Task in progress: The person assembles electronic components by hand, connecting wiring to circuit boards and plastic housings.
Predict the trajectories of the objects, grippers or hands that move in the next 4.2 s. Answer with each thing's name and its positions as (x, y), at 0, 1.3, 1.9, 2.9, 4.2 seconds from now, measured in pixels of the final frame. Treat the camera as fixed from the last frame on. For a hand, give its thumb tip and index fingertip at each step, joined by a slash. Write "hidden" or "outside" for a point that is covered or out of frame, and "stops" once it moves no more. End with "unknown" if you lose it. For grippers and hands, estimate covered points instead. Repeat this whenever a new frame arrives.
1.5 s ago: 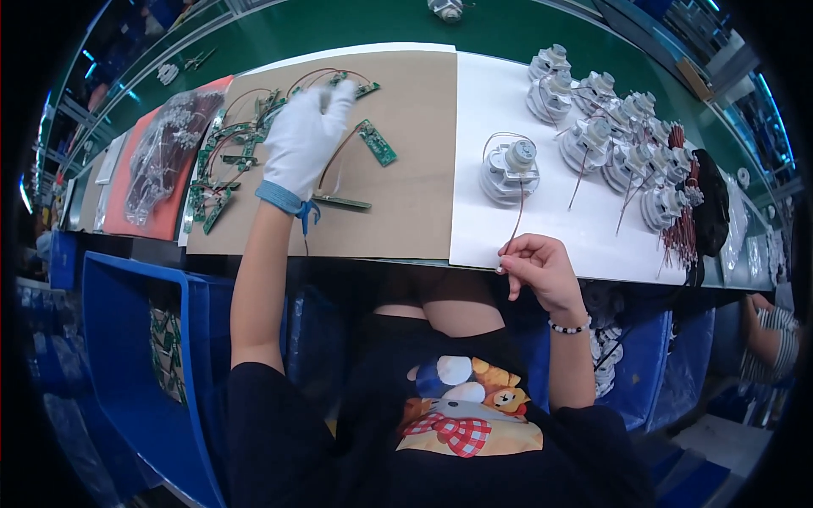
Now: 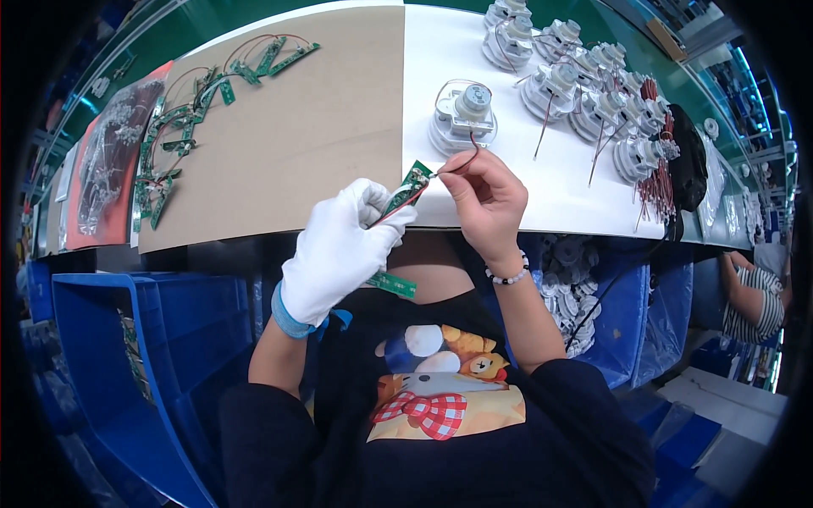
green circuit board pair with wires: (406, 190) (412, 178) (418, 180) (405, 166) (409, 152)
left hand: (406, 216)/(394, 215) (409, 197)/(407, 200) (414, 207)/(414, 202) (394, 190)/(393, 187) (389, 191)/(382, 175)
right hand: (441, 177)/(445, 177) (430, 179)/(437, 178) (439, 179)/(427, 185) (445, 43)/(436, 51) (447, 129)/(443, 133)

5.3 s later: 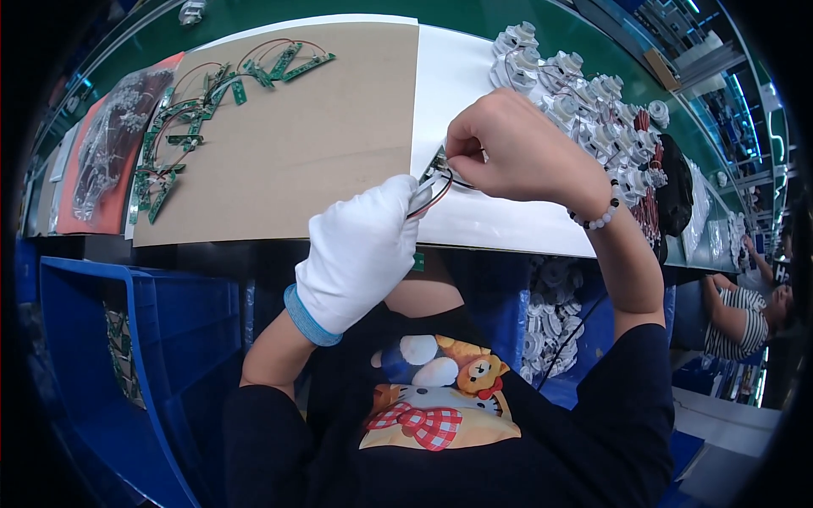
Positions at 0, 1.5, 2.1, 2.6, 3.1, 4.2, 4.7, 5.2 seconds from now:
green circuit board pair with wires: (432, 175) hidden outside stops
white motor housing: (192, 13) (192, 13) (192, 13) (192, 13) (115, 48) (791, 233) (709, 345) (661, 169)
left hand: (410, 203)/(409, 190) (477, 9)/(456, 6) outside (141, 72)/(140, 90) (147, 65)/(146, 83) unknown
right hand: (472, 158)/(472, 160) (416, 213)/(413, 177) (309, 11)/(319, 10) (169, 36)/(165, 29) (149, 59)/(158, 58) unknown

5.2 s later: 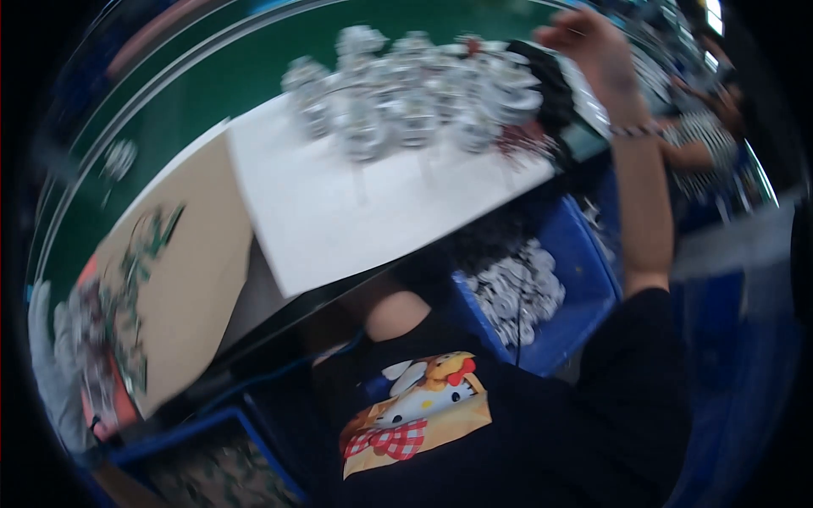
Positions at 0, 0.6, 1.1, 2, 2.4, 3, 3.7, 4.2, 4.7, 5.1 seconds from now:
white motor housing: (511, 86) (388, 170) (419, 194) (420, 205) (394, 212) (361, 200) (371, 180) stops
white motor housing: (360, 46) (360, 46) (360, 46) (360, 46) (360, 46) (360, 46) (257, 89) (221, 112) (166, 319) (252, 243)
large blue plastic bin: (203, 464) (203, 464) (203, 464) (214, 500) (210, 507) (199, 469) stops
left hand: (70, 347)/(52, 308) (272, 326)/(260, 291) (275, 434)/(222, 435) outside outside (218, 449)/(179, 444) (261, 100)/(249, 75) (227, 110)/(219, 126) (156, 366)/(162, 307) (266, 247)/(228, 235)
right hand: (593, 15)/(574, 28) (446, 75)/(477, 125) (483, 95)/(507, 130) (451, 78)/(484, 121) (424, 70)/(465, 115) (369, 123)/(393, 161) (381, 215)/(390, 168) (390, 230)/(420, 175) (462, 221)/(477, 161) (516, 130)/(524, 128)

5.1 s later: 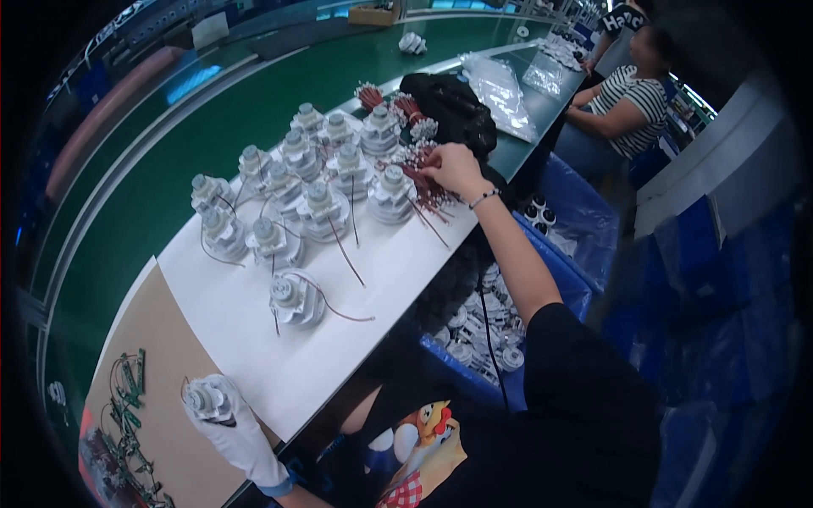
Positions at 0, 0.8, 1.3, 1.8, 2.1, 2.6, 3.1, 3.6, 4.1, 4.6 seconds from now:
white motor housing: (210, 400) (216, 404) (227, 392) (225, 396) (230, 387) (247, 382) (247, 373) (249, 373) (254, 365) (252, 355)
red and black connector wire: hidden (438, 155) (364, 250) (269, 392) (281, 354) (280, 373) (279, 367) (278, 368) (285, 353) (281, 348)
left hand: (225, 390)/(188, 388) (243, 413)/(193, 413) (253, 424)/(220, 421) (241, 417)/(201, 395) (219, 412)/(179, 394) (269, 391)/(215, 369) (272, 380)/(227, 360) (273, 380)/(232, 363) (279, 372)/(232, 357) (280, 364)/(235, 346)
right hand: (423, 172)/(432, 166) (445, 155)/(448, 154) (379, 289)/(369, 275) (270, 396)/(267, 397) (291, 375)/(276, 367) (285, 387)/(282, 384) (283, 379)/(281, 376) (277, 376)/(277, 374) (281, 361)/(281, 361) (276, 355)/(278, 357)

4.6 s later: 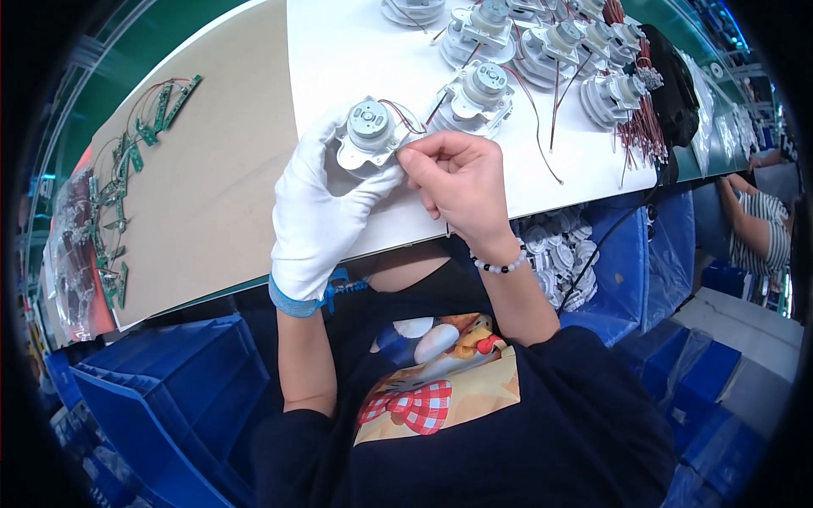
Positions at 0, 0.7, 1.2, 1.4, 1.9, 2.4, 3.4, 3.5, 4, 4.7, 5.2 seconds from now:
white motor housing: (474, 98) (474, 98) (474, 98) (474, 98) (474, 98) (474, 98) (477, 112) (476, 113) (475, 111) (473, 107) (516, 83)
white motor housing: (370, 135) (368, 40) (399, 31) stops
red and black connector wire: (400, 151) (418, 74) (458, 72) stops
red and black connector wire: hidden hidden (635, 116) (662, 126) (578, 219) (482, 220) (491, 129) (491, 130) (487, 133) (486, 128) (519, 96)
left hand: (395, 168)/(348, 113) (389, 51)/(354, 23) (348, 63)/outside (308, 73)/(250, 17) (451, 198)/(427, 133) (483, 229)/(473, 181) (469, 137)/(490, 76) (469, 136)/(489, 76) (474, 142)/(491, 78) (466, 138)/(484, 73) (505, 97)/(529, 38)
right hand: (401, 154)/(398, 159) (603, 178)/(619, 168) (642, 122)/(644, 124) (669, 125)/(671, 127) (605, 202)/(610, 197) (495, 236)/(478, 218) (490, 137)/(485, 136) (491, 136)/(485, 135) (482, 134)/(480, 132) (487, 131)/(478, 132) (518, 100)/(516, 94)

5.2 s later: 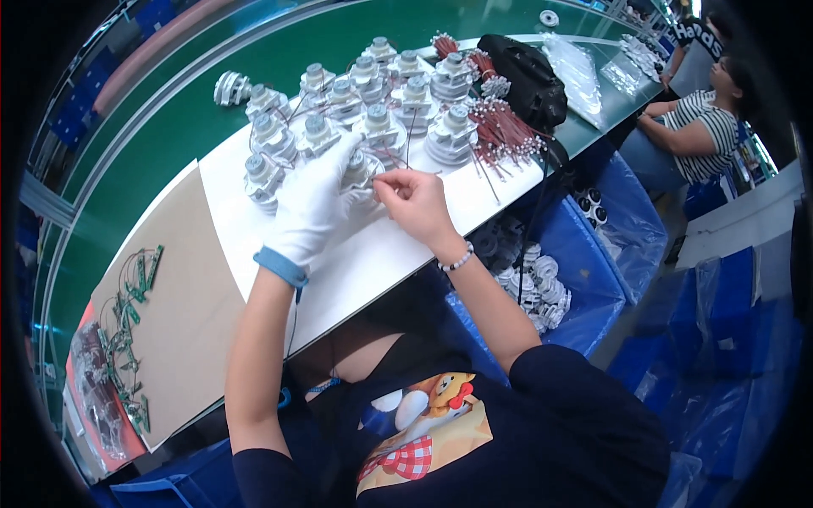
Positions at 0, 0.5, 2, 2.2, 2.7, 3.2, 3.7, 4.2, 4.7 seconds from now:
white motor housing: (232, 89) (232, 89) (256, 267) (262, 268) (275, 250) (275, 250) (289, 249) stops
red and black connector wire: (373, 183) (408, 197) stops
red and black connector wire: hidden hidden hidden (511, 123) (325, 322) (303, 343) (294, 274) (319, 273) (313, 258)
left hand: (359, 191)/(353, 136) (144, 67)/(148, 39) (270, 274)/(251, 262) (277, 278)/(255, 252) (267, 334)/(236, 299) (255, 327)/(268, 322) (278, 279)/(258, 243) (285, 278)/(263, 240) (308, 278)/(266, 233)
right hand: (376, 186)/(375, 181) (393, 286)/(405, 290) (504, 130)/(509, 129) (516, 122)/(521, 123) (360, 314)/(355, 307) (335, 339)/(331, 337) (308, 281)/(307, 278) (320, 271)/(323, 275) (317, 265)/(319, 266)

